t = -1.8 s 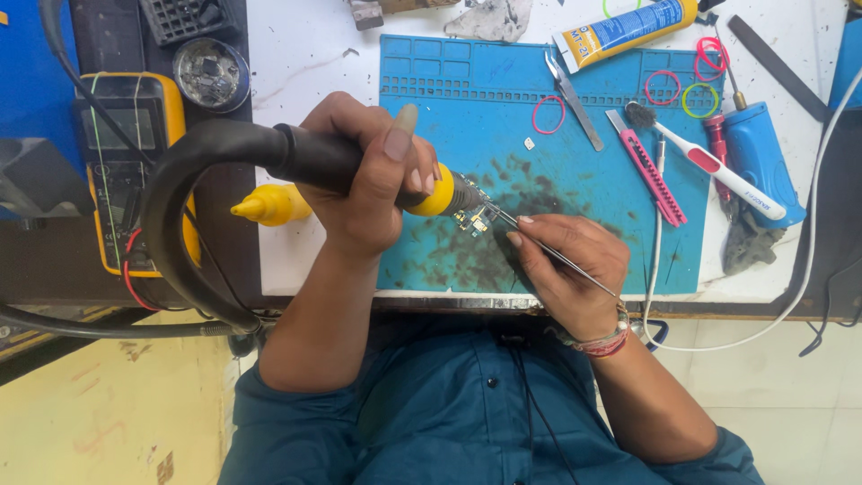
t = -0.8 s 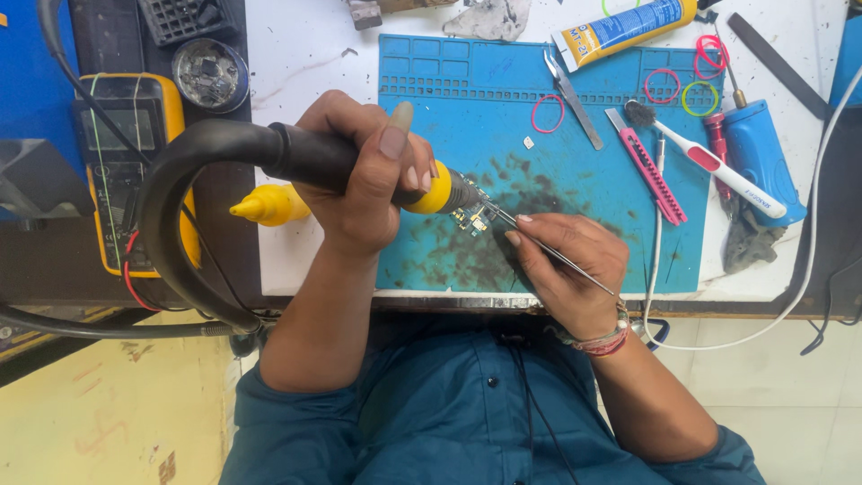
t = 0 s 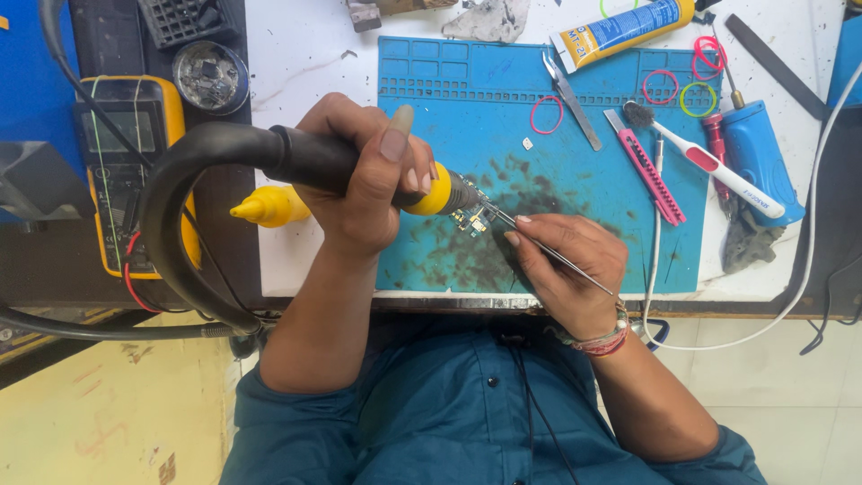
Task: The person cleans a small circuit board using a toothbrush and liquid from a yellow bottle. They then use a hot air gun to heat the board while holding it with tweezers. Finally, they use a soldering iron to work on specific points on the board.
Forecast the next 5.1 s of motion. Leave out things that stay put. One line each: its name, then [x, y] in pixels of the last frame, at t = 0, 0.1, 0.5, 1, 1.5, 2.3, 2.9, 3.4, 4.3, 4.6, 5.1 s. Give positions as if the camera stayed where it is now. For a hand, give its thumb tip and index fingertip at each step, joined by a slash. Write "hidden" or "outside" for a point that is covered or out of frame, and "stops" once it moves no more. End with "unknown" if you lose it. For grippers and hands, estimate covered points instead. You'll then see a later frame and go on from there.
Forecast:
left hand: [391, 133]/[379, 150] [391, 133]/[379, 150] [398, 136]/[379, 153] [400, 138]/[380, 153] [400, 139]/[381, 154] [400, 139]/[385, 158] [404, 142]/[388, 160] stops

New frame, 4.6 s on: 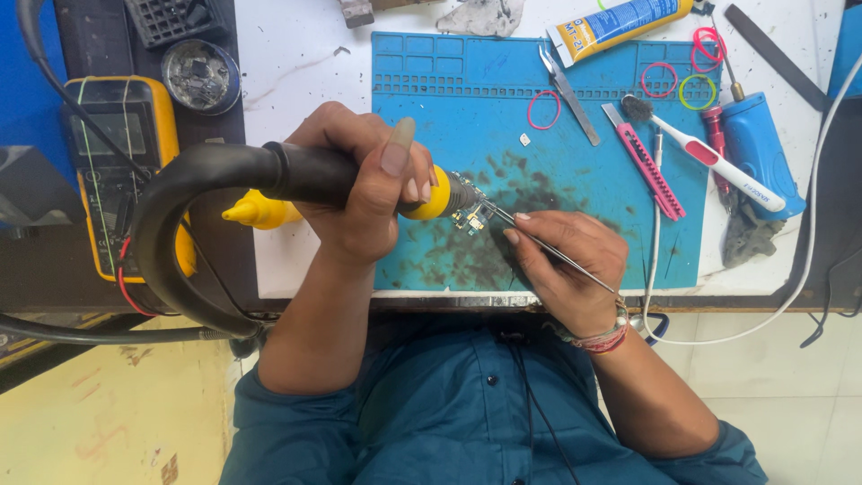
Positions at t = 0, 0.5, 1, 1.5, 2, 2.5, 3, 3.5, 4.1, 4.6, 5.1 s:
black and yellow hot air gun: [361, 181] [362, 180] [361, 181] [363, 182] [364, 182] [360, 180] [364, 192] [149, 472] outside outside outside
metal tweezers: [552, 249] [552, 248] [552, 248] [552, 249] [553, 249] [554, 250] [566, 233] [566, 240] [565, 259] stops
left hand: [397, 146]/[381, 167] [398, 146]/[381, 162] [397, 144]/[381, 161] [399, 144]/[382, 165] [398, 147]/[381, 166] [396, 146]/[380, 165] [384, 156]/[366, 167] [47, 467]/[109, 416] outside/[36, 219] [37, 304]/[107, 268] [100, 310]/[139, 282]

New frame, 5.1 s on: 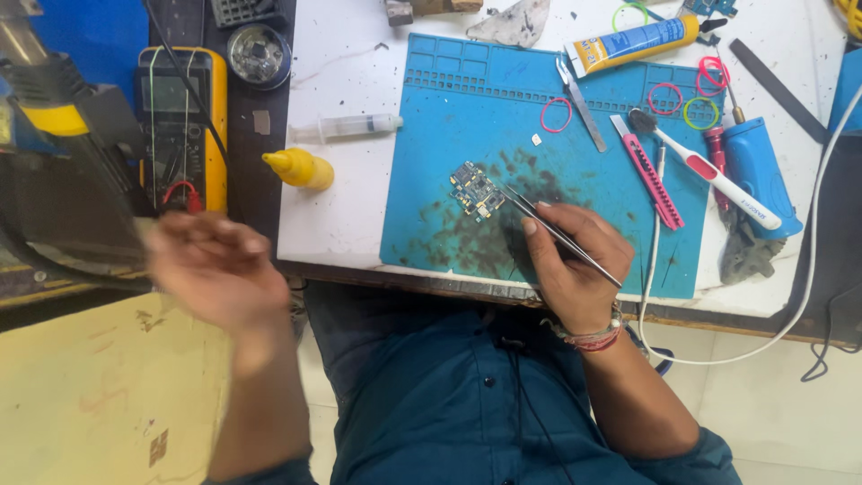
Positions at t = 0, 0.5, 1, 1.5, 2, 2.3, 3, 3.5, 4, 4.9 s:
metal tweezers: [559, 236] [565, 238] [576, 232] [561, 239] [559, 231] [535, 221] [520, 217] [524, 223] [537, 232] [545, 203]
yellow squeeze bottle: [300, 168] [310, 119] [325, 33] stops
clear plastic syringe: [352, 128] [352, 128] [352, 128] [359, 142] [431, 191] [439, 192] [441, 195] [443, 195] [441, 193] [349, 154]
left hand: [150, 235]/[185, 218] [348, 126]/[303, 95] [355, 76]/[265, 9] [368, 157]/[359, 121] [440, 202]/[433, 175] [444, 203]/[439, 178] [445, 205]/[438, 180] [445, 206]/[438, 181] [443, 207]/[437, 180] [463, 215]/[454, 172]
right hand: [531, 219]/[543, 204] [532, 219]/[544, 205] [528, 222]/[543, 208] [528, 221]/[542, 207] [542, 227]/[556, 210] [518, 227]/[530, 210] [513, 225]/[523, 210] [515, 227]/[525, 212] [521, 230]/[530, 214] [540, 218]/[549, 200]

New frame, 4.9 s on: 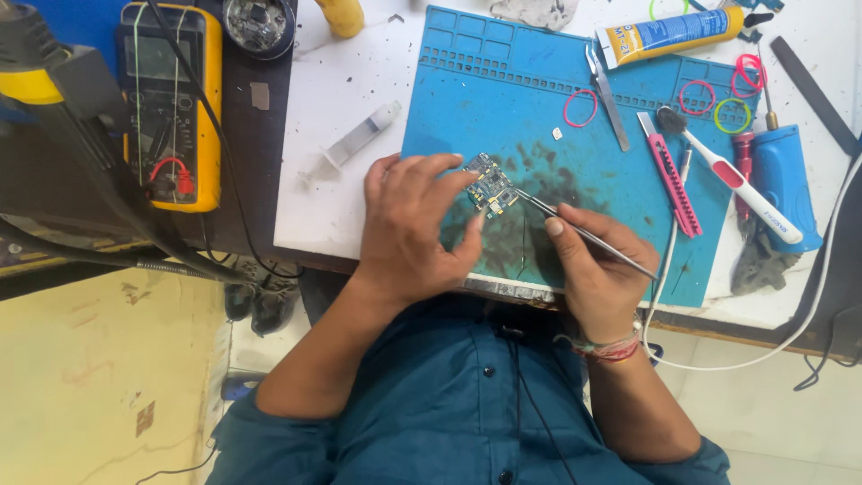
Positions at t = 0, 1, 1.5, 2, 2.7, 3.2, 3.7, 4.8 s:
metal tweezers: [585, 233] [571, 232] [572, 233] [566, 167] [582, 163] stops
black soldering iron: hidden hidden hidden hidden hidden [171, 94] [623, 232] [572, 257]
left hand: [473, 220]/[467, 174] [489, 228]/[477, 185] [489, 229]/[478, 184] [489, 231]/[477, 186] outside [186, 181]/[154, 129] [568, 424]/[588, 352] [488, 222]/[477, 178]
right hand: [553, 226]/[565, 208] [537, 215]/[546, 199] [538, 218]/[546, 204] [586, 208]/[611, 178] [570, 231]/[596, 208] [564, 238]/[595, 220] [609, 218]/[613, 194] [541, 233]/[554, 225]

